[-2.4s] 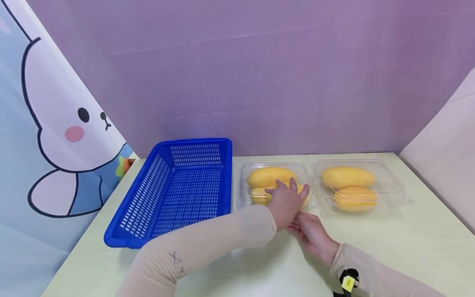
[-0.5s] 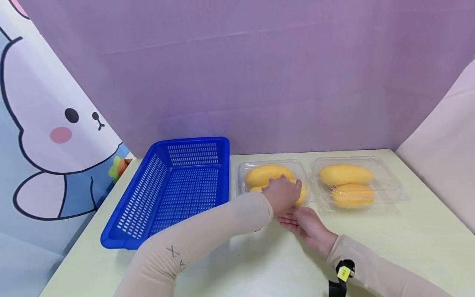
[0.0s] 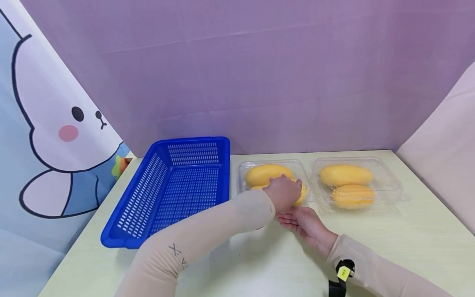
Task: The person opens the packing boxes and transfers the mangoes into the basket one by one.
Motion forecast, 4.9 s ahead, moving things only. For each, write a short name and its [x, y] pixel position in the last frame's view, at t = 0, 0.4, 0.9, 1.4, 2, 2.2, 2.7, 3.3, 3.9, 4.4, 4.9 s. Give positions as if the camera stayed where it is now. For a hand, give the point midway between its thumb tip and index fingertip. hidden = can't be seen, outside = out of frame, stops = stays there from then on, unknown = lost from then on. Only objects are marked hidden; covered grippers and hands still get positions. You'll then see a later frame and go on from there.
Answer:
left hand: [296, 187] [295, 188] [294, 190] [291, 195] [288, 195] [292, 190] [298, 185] [307, 197] [301, 194] [308, 196] [307, 191]
right hand: [280, 210] [281, 210] [279, 209] [280, 208] [281, 206] [282, 205] [285, 208] [287, 206] [296, 203] stops

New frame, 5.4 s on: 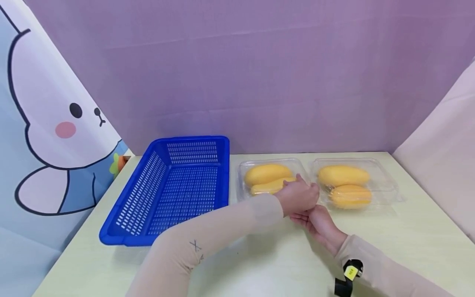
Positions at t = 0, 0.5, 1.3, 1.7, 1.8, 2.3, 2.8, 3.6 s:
clear plastic clamshell box: [273, 183] [276, 182] [280, 177] stops
left hand: [307, 190] [294, 186] [268, 175] [266, 176] [267, 176] [266, 179] stops

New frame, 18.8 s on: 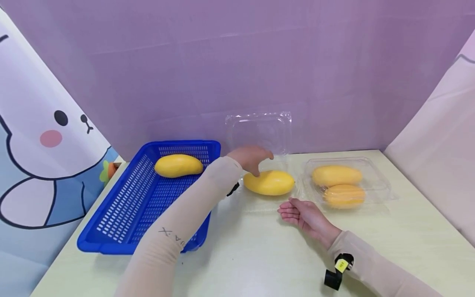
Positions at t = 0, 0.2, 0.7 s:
left hand: [265, 169] [269, 172] [276, 180]

